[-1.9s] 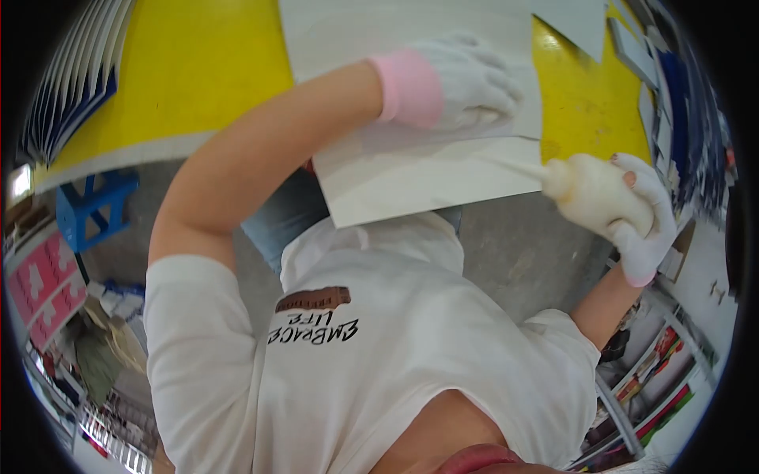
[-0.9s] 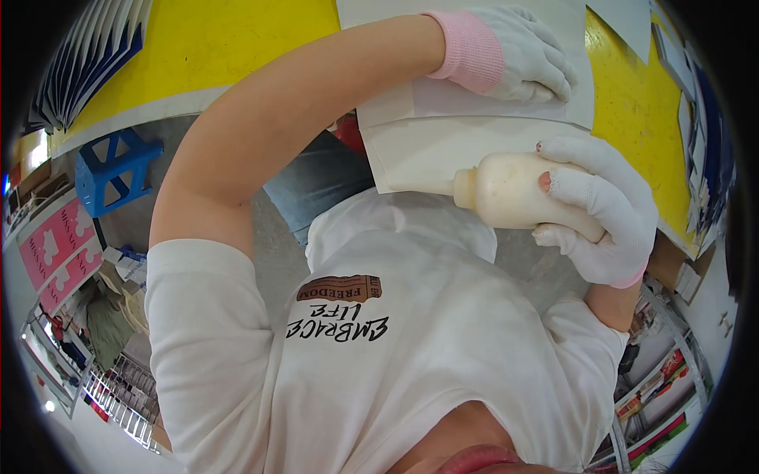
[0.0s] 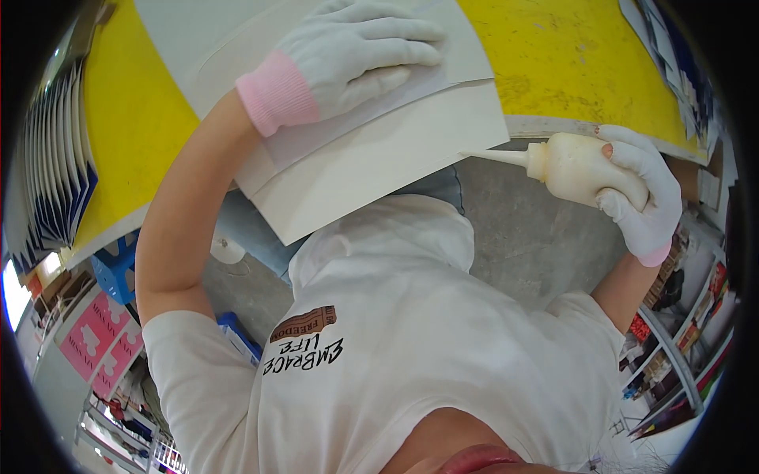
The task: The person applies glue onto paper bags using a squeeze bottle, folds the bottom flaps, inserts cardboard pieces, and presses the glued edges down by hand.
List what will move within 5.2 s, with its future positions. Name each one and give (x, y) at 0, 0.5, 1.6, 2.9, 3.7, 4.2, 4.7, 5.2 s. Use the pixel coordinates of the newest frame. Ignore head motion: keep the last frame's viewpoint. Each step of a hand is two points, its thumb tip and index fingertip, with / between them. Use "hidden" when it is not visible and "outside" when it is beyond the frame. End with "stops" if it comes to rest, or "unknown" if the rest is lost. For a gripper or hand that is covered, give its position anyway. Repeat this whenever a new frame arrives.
glue squeeze bottle: (586, 169) (608, 128) hidden (648, 67) stops
white and blue paper bag: (320, 59) (331, 51) (299, 14) (292, 15) (291, 20) (273, 11) (283, 18) (286, 45)
gray cardboard insert: (350, 115) (364, 113) (367, 96) (336, 87) (333, 94) (330, 97) (337, 98) (349, 129)
left hand: (403, 78)/(434, 53) (393, 68)/(431, 54) (401, 82)/(435, 57) (227, 118)/(203, 45) (239, 108)/(221, 47) (236, 113)/(219, 66) (232, 123)/(233, 87) (243, 216)/(248, 165)
right hand: (597, 203)/(609, 150) (614, 152)/(625, 108) (614, 36)/(633, 10) (430, 16)/outside (376, 31)/outside (390, 32)/outside (454, 21)/outside (477, 40)/(439, 15)

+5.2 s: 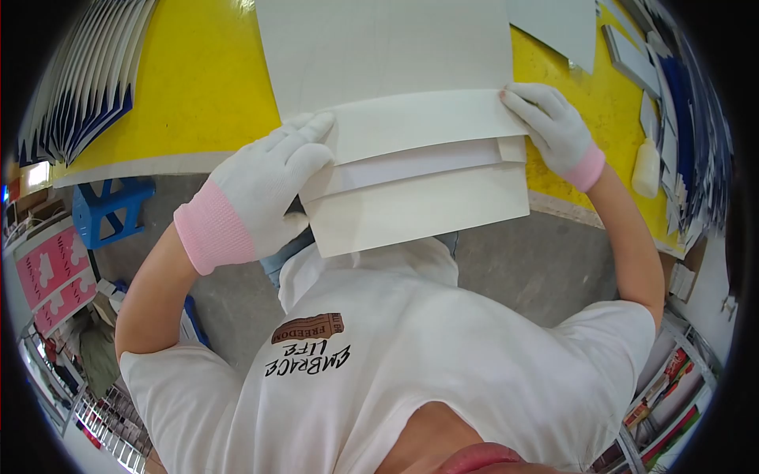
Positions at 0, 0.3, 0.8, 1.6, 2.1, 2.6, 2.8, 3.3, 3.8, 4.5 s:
white and blue paper bag: (391, 71) (397, 92) (399, 76) (257, 13) (187, 14) hidden hidden hidden hidden (415, 34)
white and blue paper bag: (557, 24) (557, 24) (557, 24) (557, 24) (557, 24) (557, 24) outside outside outside (396, 9)
gray cardboard insert: (415, 162) (406, 179) hidden hidden hidden hidden hidden hidden hidden hidden
stack of folded paper bags: (85, 81) (85, 81) (85, 81) (62, 96) hidden (70, 68) (77, 69) stops
left hand: (291, 202)/(323, 159) (308, 207)/(320, 167) (322, 170)/(296, 126) (116, 111)/(117, 103) (65, 116)/(57, 110) (124, 99)/(108, 89) (192, 44)/(178, 17) (375, 32)/(365, 12) (346, 168)/(344, 153) (201, 113)/(205, 81)
right hand: (525, 124)/(507, 96) (535, 190)/(510, 137) (498, 165)/(513, 128) (227, 143)/(198, 105) (119, 154)/(99, 140) (173, 143)/(146, 118) outside (565, 28)/(597, 21) (546, 27)/(562, 24) (629, 153)/(609, 90)

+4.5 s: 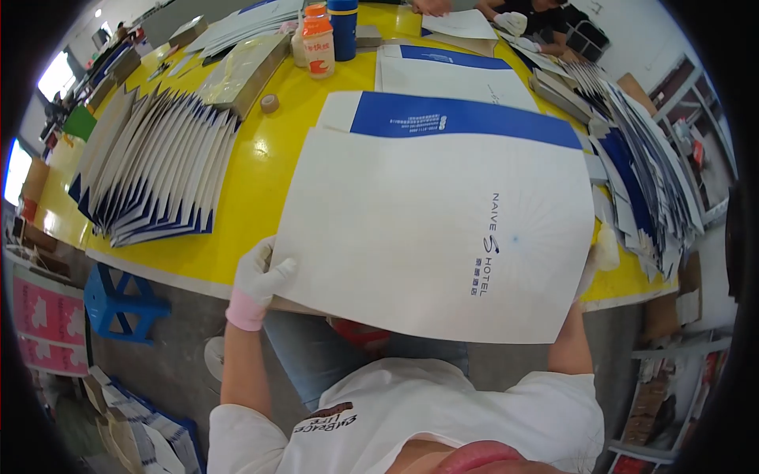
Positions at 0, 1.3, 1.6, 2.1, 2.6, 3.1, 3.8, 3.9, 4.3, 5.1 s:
white and blue paper bag: (436, 219) (381, 248) (385, 244) (389, 234) (374, 216) (374, 218) (390, 221) (412, 220) (428, 234) (419, 231)
left hand: (294, 264)/(288, 238) (259, 244)/(274, 229) (250, 242)/(272, 230) (248, 225)/(276, 210) (180, 221)/(212, 208) (262, 323)/(250, 299) (474, 258)/(477, 222) (483, 245)/(483, 209) (411, 164)/(399, 137) (304, 247)/(298, 223)
right hand: (561, 256)/(545, 226) (364, 227)/(357, 193) (423, 222)/(420, 191) (496, 295)/(499, 271) (489, 211)/(483, 219) (491, 212)/(484, 219) (474, 275)/(503, 245) (492, 289)/(520, 258) (480, 269)/(499, 216) (535, 300)/(525, 259)

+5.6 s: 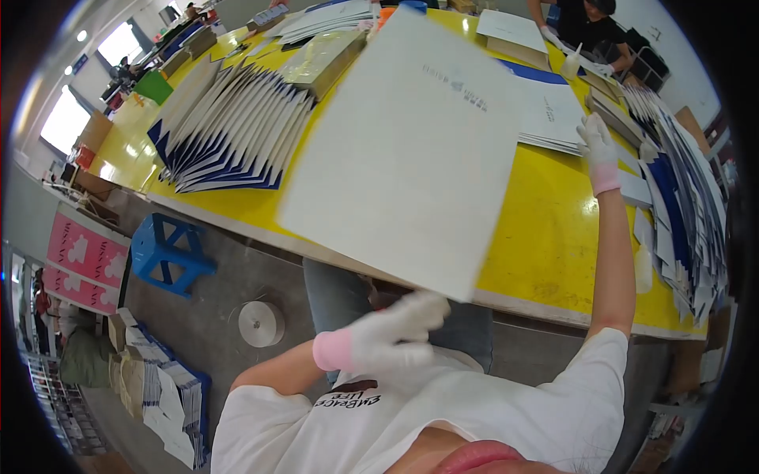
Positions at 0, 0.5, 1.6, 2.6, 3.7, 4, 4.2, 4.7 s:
white and blue paper bag: (406, 154) (436, 185) (460, 222) (451, 224) (456, 221) (452, 219) stops
left hand: (428, 359)/(439, 304) (352, 107)/(359, 123) (399, 129)/(390, 123) (426, 234)/(414, 192) (386, 258)/(393, 239) (382, 254)/(385, 238) (382, 242)/(386, 226) (364, 245)/(367, 224)
right hand: (589, 115)/(589, 115) (526, 120)/(513, 132) (516, 152)/(526, 144) (483, 287)/(500, 243) (521, 263)/(520, 251) (524, 265)/(525, 253) (526, 263)/(527, 255) (528, 257)/(529, 252)

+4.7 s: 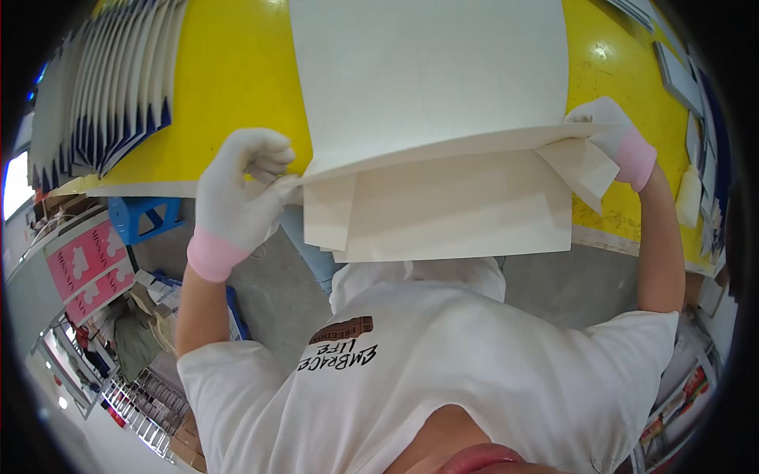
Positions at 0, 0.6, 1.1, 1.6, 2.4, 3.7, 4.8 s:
white and blue paper bag: (433, 95) (443, 35) (430, 1) (409, 73) (404, 76) (424, 72) (505, 77)
left hand: (287, 175)/(279, 143) (355, 196)/(348, 180) (300, 92)/(305, 91) (309, 176)/(320, 162) (329, 169)/(332, 138) (347, 161)/(322, 96) (374, 112)/(396, 68)
right hand: (566, 152)/(567, 142) (554, 133)/(550, 123) (536, 145)/(550, 50) (541, 88)/(540, 45) (517, 147)/(523, 129) (587, 143)/(615, 103) unknown

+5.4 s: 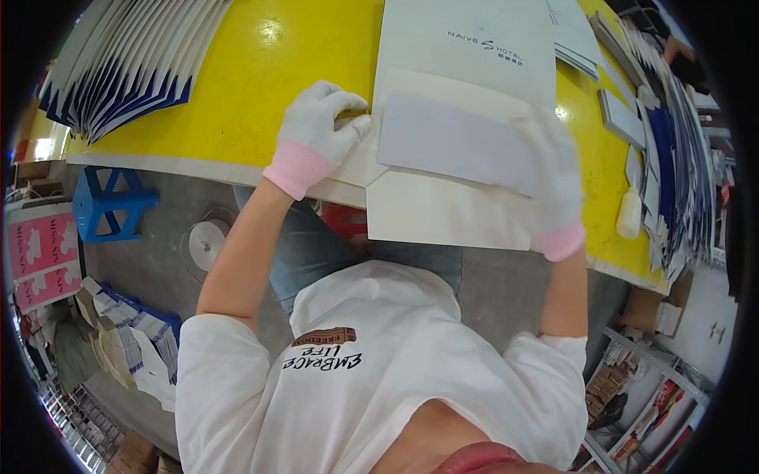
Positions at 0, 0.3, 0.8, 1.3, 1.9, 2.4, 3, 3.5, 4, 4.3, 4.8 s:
white and blue paper bag: (465, 101) (460, 101) (461, 106) (468, 108) (466, 108) (466, 115) (466, 121) (474, 121) stops
gray cardboard insert: (463, 145) (462, 142) (464, 149) (466, 159) (461, 162) (460, 162) (477, 183) (481, 184) (479, 183) (482, 183) (488, 180)
left hand: (360, 120)/(356, 102) (352, 135)/(346, 114) (363, 135)/(354, 107) (375, 137)/(359, 106) (382, 137)/(368, 107) (387, 159)/(394, 139) (428, 214)/(423, 185) (422, 216)/(421, 189) (439, 212)/(433, 187) (437, 212)/(432, 187) (469, 221)/(493, 185)
right hand: (497, 179)/(516, 124) (432, 181)/(424, 142) (429, 180)/(425, 148) (417, 185)/(417, 156) (405, 182)/(405, 140) (476, 169)/(506, 129) (543, 182)/(557, 178) (542, 185)/(567, 177) (525, 209)/(542, 187) (536, 207)/(543, 188) (530, 203)/(542, 186)

